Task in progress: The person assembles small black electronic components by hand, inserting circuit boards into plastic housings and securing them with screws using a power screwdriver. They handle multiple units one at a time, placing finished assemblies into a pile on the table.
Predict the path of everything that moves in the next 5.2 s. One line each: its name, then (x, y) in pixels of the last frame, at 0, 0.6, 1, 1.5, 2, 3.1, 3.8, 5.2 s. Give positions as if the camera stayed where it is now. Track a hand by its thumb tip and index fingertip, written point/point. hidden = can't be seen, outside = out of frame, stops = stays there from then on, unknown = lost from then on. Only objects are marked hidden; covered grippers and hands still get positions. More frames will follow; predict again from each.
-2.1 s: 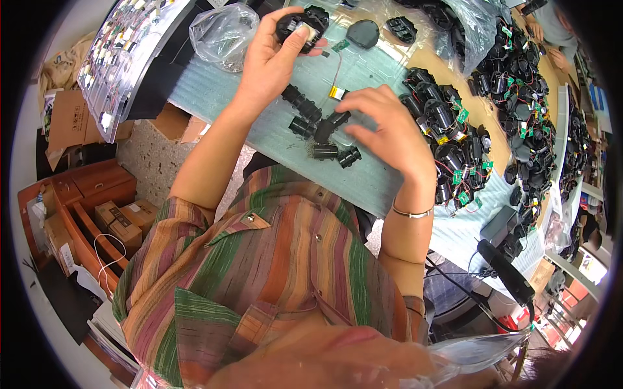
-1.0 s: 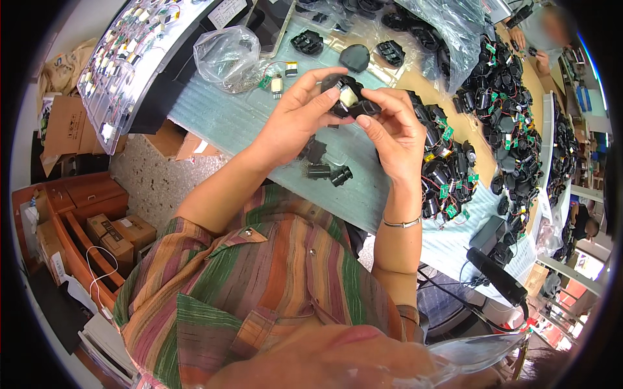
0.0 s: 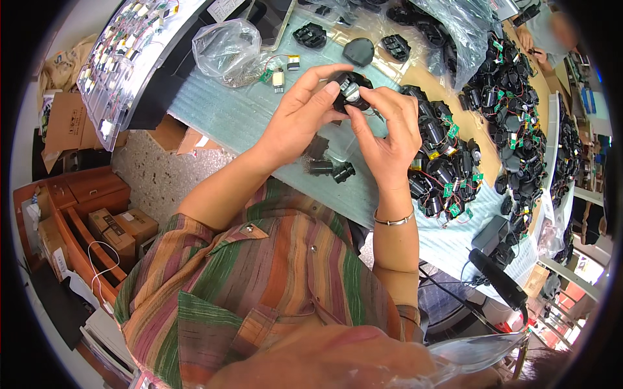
round black plastic housing: (350, 91) (351, 101) (337, 103) (349, 101) (523, 156) hidden hidden hidden
round black plastic housing: (358, 52) (358, 52) (358, 52) (358, 52) (361, 48) (314, 107) (237, 101) (367, 83)
small motor with wired circuit board and battery: (278, 80) (278, 80) (278, 80) (278, 80) (278, 80) (278, 80) (278, 75) (371, 94)
curved black plastic cover: (360, 98) (362, 101) (347, 106) (360, 105) (520, 159) hidden hidden hidden
left hand: (332, 86)/(348, 69) (355, 117)/(358, 85) (334, 113)/(342, 81) (343, 102)/(356, 72) (364, 57)/(371, 28) (307, 103)/(319, 74) (237, 103)/(238, 78) (354, 89)/(367, 61)
right hand: (352, 108)/(365, 91) (345, 113)/(367, 79) (333, 125)/(345, 88) (344, 117)/(356, 87) (533, 169)/(529, 146) (328, 125)/(336, 94) (284, 86)/(283, 63) (364, 103)/(387, 91)

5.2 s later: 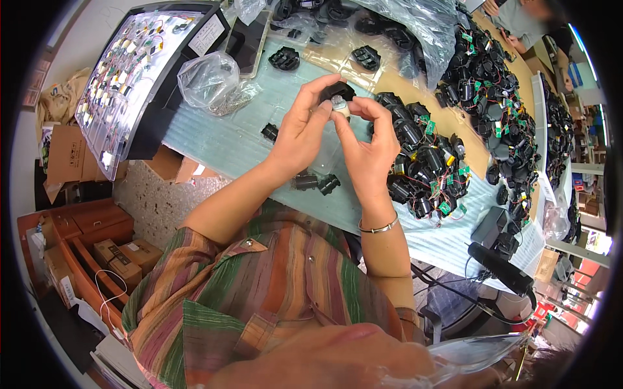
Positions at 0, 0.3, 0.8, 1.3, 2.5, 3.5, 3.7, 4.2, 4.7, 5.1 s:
round black plastic housing: (337, 96) (340, 100) (334, 100) (312, 89) (276, 80) (277, 93) (296, 100) (317, 107) (314, 110) (314, 112)
small motor with wired circuit board and battery: (340, 106) (343, 106) (338, 101) (315, 91) (275, 80) (282, 93) (300, 101) (315, 106) hidden hidden
curved black plastic cover: (301, 164) (301, 164) (301, 164) (301, 164) (301, 164) (304, 158) (325, 126) (326, 112) stops
left hand: (326, 104)/(335, 76) (331, 110)/(336, 80) (335, 108)/(331, 78) (308, 86)/(304, 61) (263, 76)/(269, 64) (274, 92)/(271, 75) (290, 101)/(292, 81) (303, 106)/(313, 89) (313, 120)/(314, 94) (311, 121)/(308, 95)
right hand: (337, 116)/(356, 101) (340, 116)/(359, 105) (336, 120)/(350, 105) (320, 120)/(341, 89) (347, 110)/(341, 101) (308, 166)/(302, 140) (328, 136)/(330, 112) (325, 124)/(337, 106) (322, 126)/(336, 105) (315, 128)/(329, 100)

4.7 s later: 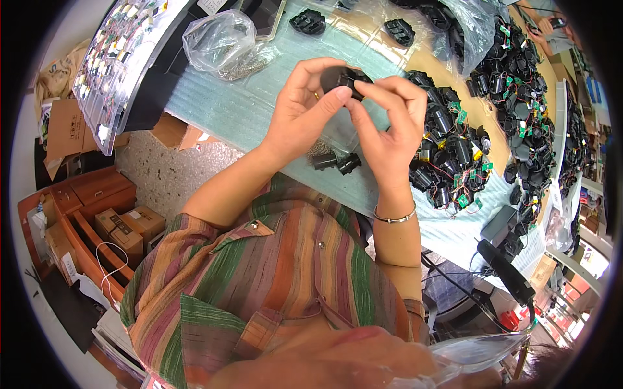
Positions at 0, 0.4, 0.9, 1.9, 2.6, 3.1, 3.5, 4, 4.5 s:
round black plastic housing: (346, 83) (344, 84) (313, 62) (307, 57) (310, 74) (333, 78) (331, 72) (304, 93) (325, 60)
curved black plastic cover: (354, 85) (354, 86) (319, 65) (312, 60) (316, 80) hidden hidden hidden (329, 64)
curved black plastic cover: (349, 163) (349, 163) (349, 163) (349, 163) (349, 163) (349, 163) (344, 171) (350, 175) (343, 137)
left hand: (341, 93)/(343, 64) (340, 95)/(338, 64) (298, 54)/(308, 40) (286, 50)/(297, 37) (303, 76)/(301, 51) (331, 84)/(332, 59) (330, 77)/(332, 55) (305, 92)/(307, 74) (321, 52)/(326, 41)
right hand: (351, 101)/(370, 80) (343, 102)/(361, 73) (358, 101)/(362, 85) (499, 339)/(470, 331) (374, 209)/(386, 201) (329, 173)/(335, 157) (332, 173)/(337, 157) (336, 176)/(345, 165) (323, 141)/(335, 127)

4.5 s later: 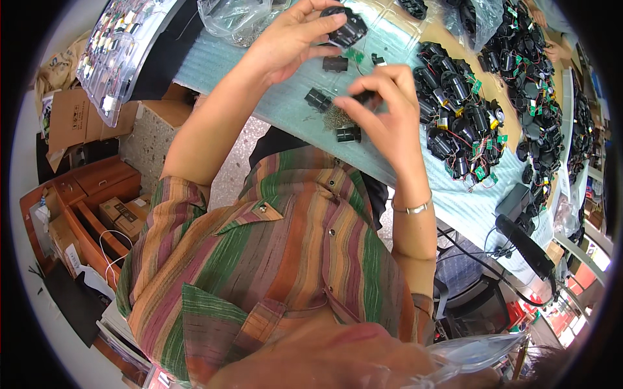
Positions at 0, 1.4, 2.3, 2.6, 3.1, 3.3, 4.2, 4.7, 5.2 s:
round black plastic housing: (344, 26) outside outside outside (382, 18) (413, 41) (404, 160) (406, 156) (408, 151)
curved black plastic cover: (349, 29) hidden hidden hidden hidden (418, 45) (404, 161) (409, 157) (409, 158)
curved black plastic cover: (365, 97) (321, 38) stops
curved black plastic cover: (348, 134) (337, 38) stops
curved black plastic cover: (318, 99) (318, 99) (323, 98) (314, 58) stops
black power screwdriver: (526, 246) (526, 246) (526, 246) (526, 246) (526, 246) (526, 246) (526, 246) (535, 235) (532, 222)
left hand: (340, 18)/(343, 9) outside outside outside (381, 3)/outside (415, 35)/(418, 23) (393, 166)/(406, 154) (392, 173)/(409, 154) (386, 265)/(426, 210)
right hand: (343, 104)/(356, 90) (334, 73)/(335, 53) (319, 101)/(320, 96) (324, 79)/(323, 63) (324, 132)/(321, 119) (346, 134)/(353, 117) (482, 218)/(490, 215) (527, 237)/(539, 248) (530, 220)/(540, 221)

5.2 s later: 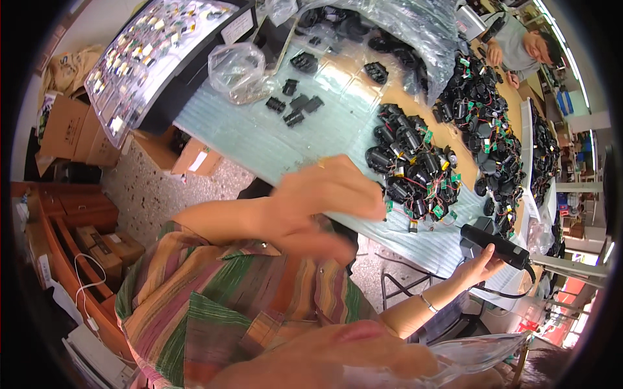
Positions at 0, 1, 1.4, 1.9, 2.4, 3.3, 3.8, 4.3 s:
black power screwdriver: (495, 246) (467, 279) (456, 261) (394, 191) (406, 207) (420, 215) stops
small metal screw: hidden hidden hidden hidden (340, 183) (353, 189) stops
left hand: (351, 269)/(377, 220) (168, 346)/(156, 331) (290, 208)/(311, 162) (315, 187)/(318, 179) (337, 193)/(338, 178) (347, 193)/(345, 187) stops
right hand: (493, 246)/(505, 245) (466, 269)/(481, 259) (463, 270)/(499, 242) (376, 176)/(419, 163) (412, 204)/(456, 184) (419, 214)/(460, 198) (422, 217)/(462, 198) (419, 211)/(458, 194)

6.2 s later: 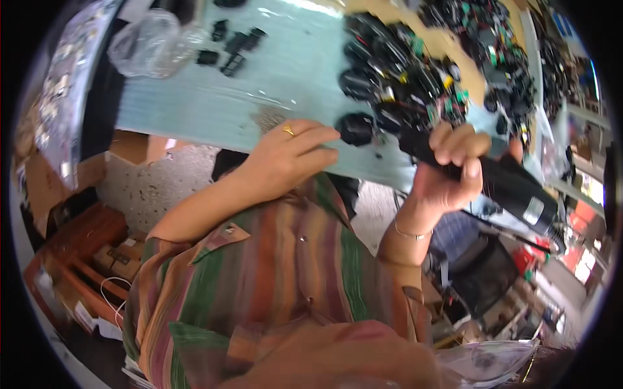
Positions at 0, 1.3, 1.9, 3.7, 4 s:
black power screwdriver: (479, 177) (439, 130) (458, 153) (433, 154) (431, 152)
left hand: (322, 162)/(329, 154) (344, 156)/(356, 142) (353, 150)/(354, 143) (348, 147)/(358, 126) (348, 148)/(356, 128)
right hand: (481, 168)/(525, 136) (407, 111)/(445, 96) (448, 138)/(491, 109) (408, 144)/(455, 106) (392, 139)/(442, 114)

